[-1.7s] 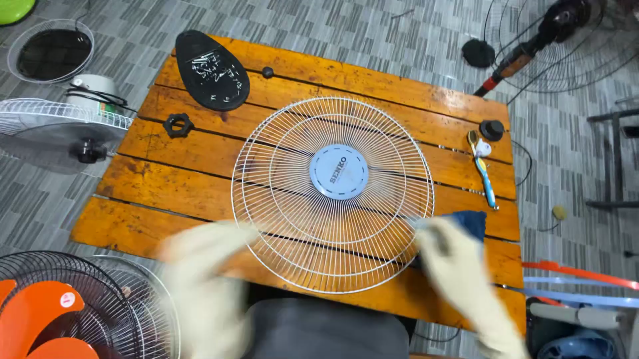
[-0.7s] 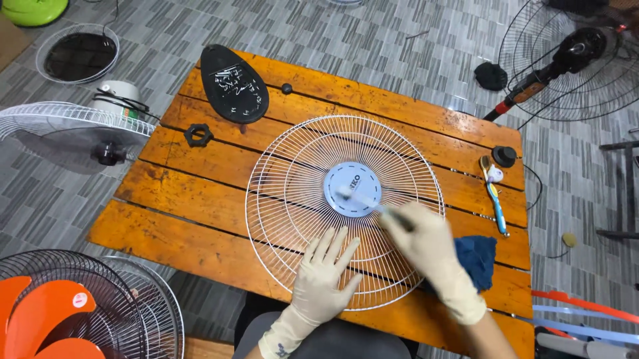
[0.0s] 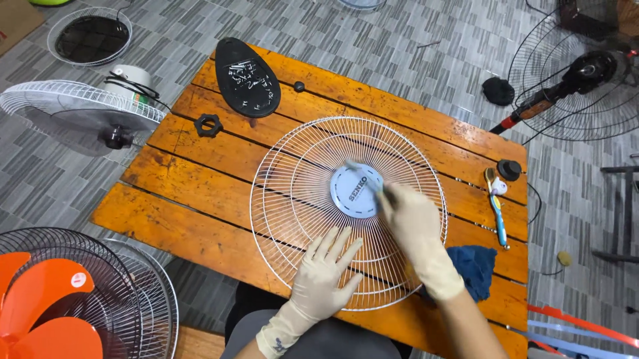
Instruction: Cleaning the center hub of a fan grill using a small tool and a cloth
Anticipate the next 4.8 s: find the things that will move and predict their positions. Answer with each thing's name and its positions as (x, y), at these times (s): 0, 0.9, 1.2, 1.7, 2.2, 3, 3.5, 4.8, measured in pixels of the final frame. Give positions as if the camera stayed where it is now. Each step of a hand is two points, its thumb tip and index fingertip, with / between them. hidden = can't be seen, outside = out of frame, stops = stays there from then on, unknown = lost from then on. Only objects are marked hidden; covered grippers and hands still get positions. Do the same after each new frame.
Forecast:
pale grey-blue toothbrush: (374, 187) (360, 222) (370, 242) (361, 223) (364, 227) (363, 236) (344, 199) (466, 270)
left hand: (361, 274)/(362, 239) (360, 271)/(356, 244) (359, 272)/(353, 245) (350, 271)/(345, 245) (348, 268)/(344, 243) (349, 265)/(343, 240) (348, 266)/(343, 241) (349, 271)/(343, 238)
right hand: (374, 193)/(380, 194) (360, 231)/(364, 224) (370, 255)/(375, 241) (362, 235)/(365, 224) (368, 240)/(370, 230) (368, 246)/(369, 235) (347, 206)/(349, 208) (458, 285)/(467, 277)

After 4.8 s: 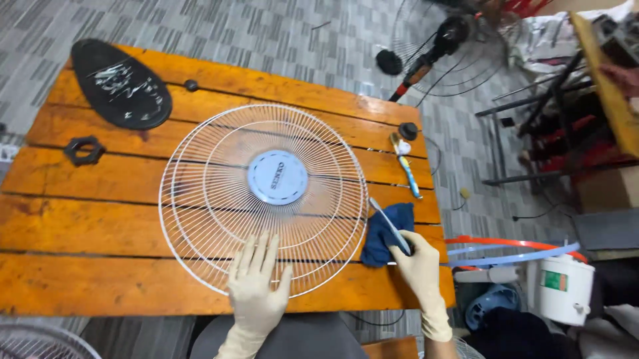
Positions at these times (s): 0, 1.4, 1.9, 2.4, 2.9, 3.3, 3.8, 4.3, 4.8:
pale grey-blue toothbrush: (393, 229) (482, 177) (478, 169) (395, 259) (382, 257) (385, 260) (464, 236) (261, 202) (270, 214)
dark blue cloth: (385, 234) (414, 222) (385, 234) (383, 242) (373, 224) (373, 223) (381, 229) (375, 231) (375, 231)
left hand: (291, 266)/(277, 236) (424, 215)/(414, 216) (388, 206)/(398, 206) (394, 228)/(396, 229) (360, 195)/(368, 201) (367, 204)/(364, 205) (375, 237)/(353, 216) (258, 234)/(231, 201) (258, 231)/(228, 199)
right hand: (390, 245)/(396, 235) (458, 189)/(467, 168) (472, 180)/(484, 168) (399, 262)/(387, 249) (383, 257)/(365, 251) (384, 262)/(368, 255) (466, 263)/(466, 237) (273, 219)/(262, 200) (280, 240)/(270, 215)

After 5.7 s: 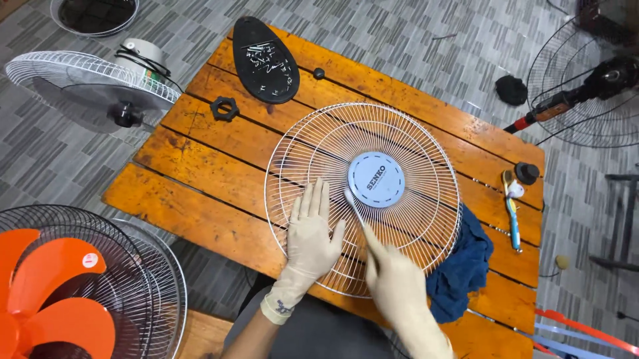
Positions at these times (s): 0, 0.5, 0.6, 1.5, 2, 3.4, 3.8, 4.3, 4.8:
pale grey-blue toothbrush: (362, 222) (361, 199) (369, 222) (359, 202) (367, 183) (358, 196) (357, 196) (411, 235) (379, 199)
right hand: (368, 247)/(362, 220) (363, 220)/(360, 198) (375, 255)/(369, 224) (359, 226)/(359, 204) (363, 194)/(366, 176) (353, 217)/(357, 199) (350, 211)/(354, 195) (420, 257)/(409, 231) (390, 217)/(379, 198)

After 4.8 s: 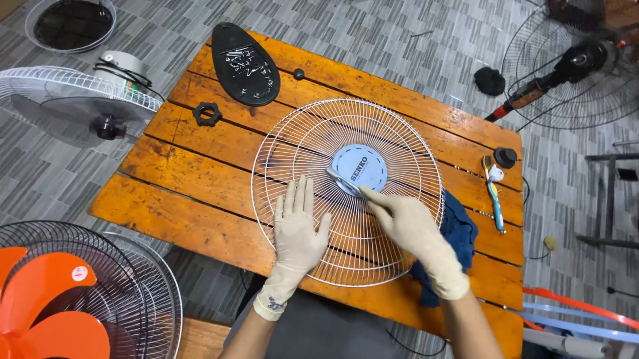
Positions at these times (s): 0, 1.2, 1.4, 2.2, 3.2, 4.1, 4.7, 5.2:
pale grey-blue toothbrush: (359, 191) (409, 191) (396, 168) (377, 168) (408, 147) (397, 139) (444, 150) (459, 210)
dark blue cloth: (455, 237) (455, 237) (455, 237) (455, 237) (455, 237) (455, 237) (455, 237) (460, 193)
left hand: (329, 218)/(310, 181) (330, 216)/(310, 181) (331, 218)/(311, 182) (331, 216)/(311, 180) (329, 213)/(309, 178) (329, 214)/(310, 178) (330, 214)/(310, 177) (380, 228)/(370, 185)
right hand: (370, 207)/(359, 190) (411, 206)/(411, 192) (399, 180)/(395, 166) (371, 176)/(371, 170) (416, 153)/(410, 145) (401, 147)/(393, 139) (447, 159)/(445, 148) (461, 207)/(462, 184)

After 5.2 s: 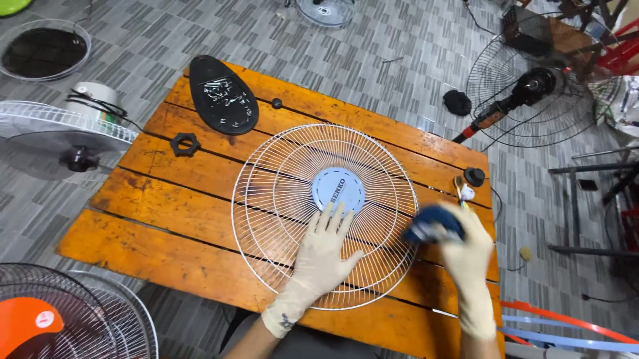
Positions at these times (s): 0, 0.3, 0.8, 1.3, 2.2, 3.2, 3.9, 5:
pale grey-blue toothbrush: (437, 232) (302, 167) (323, 162) (363, 165) (306, 175) (491, 268) (445, 263) (445, 263)
dark blue cloth: (433, 223) (344, 165) (360, 163) (382, 172) (336, 160) (436, 278) (458, 291) (346, 172)
left hand: (364, 252)/(353, 210) (365, 253)/(352, 210) (367, 256)/(352, 211) (366, 257)/(352, 212) (365, 255)/(351, 212) (415, 278)/(428, 266) (430, 276)/(438, 279) (325, 232)/(295, 194)
right hand: (440, 228)/(439, 206) (296, 172)/(304, 153) (326, 165)/(319, 148) (368, 172)/(365, 154) (320, 176)/(309, 159) (456, 275)/(444, 266) (460, 277)/(462, 253) (330, 175)/(329, 158)

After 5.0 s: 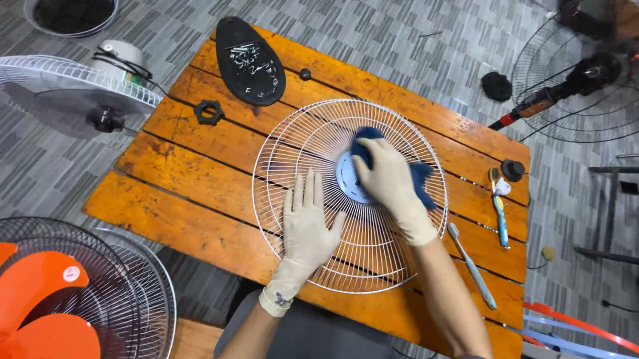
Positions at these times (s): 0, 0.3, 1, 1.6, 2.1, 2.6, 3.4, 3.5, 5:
dark blue cloth: (384, 163) (382, 195) (376, 194) (386, 158) (376, 169) (395, 167) (393, 199) (388, 208) (395, 182)
right hand: (356, 158)/(356, 140) (354, 215)/(349, 202) (332, 188)/(330, 182) (374, 154)/(375, 149) (329, 179)/(326, 172) (383, 163)/(382, 152) (360, 201)/(361, 187) (353, 212)/(351, 198) (388, 189)/(396, 186)

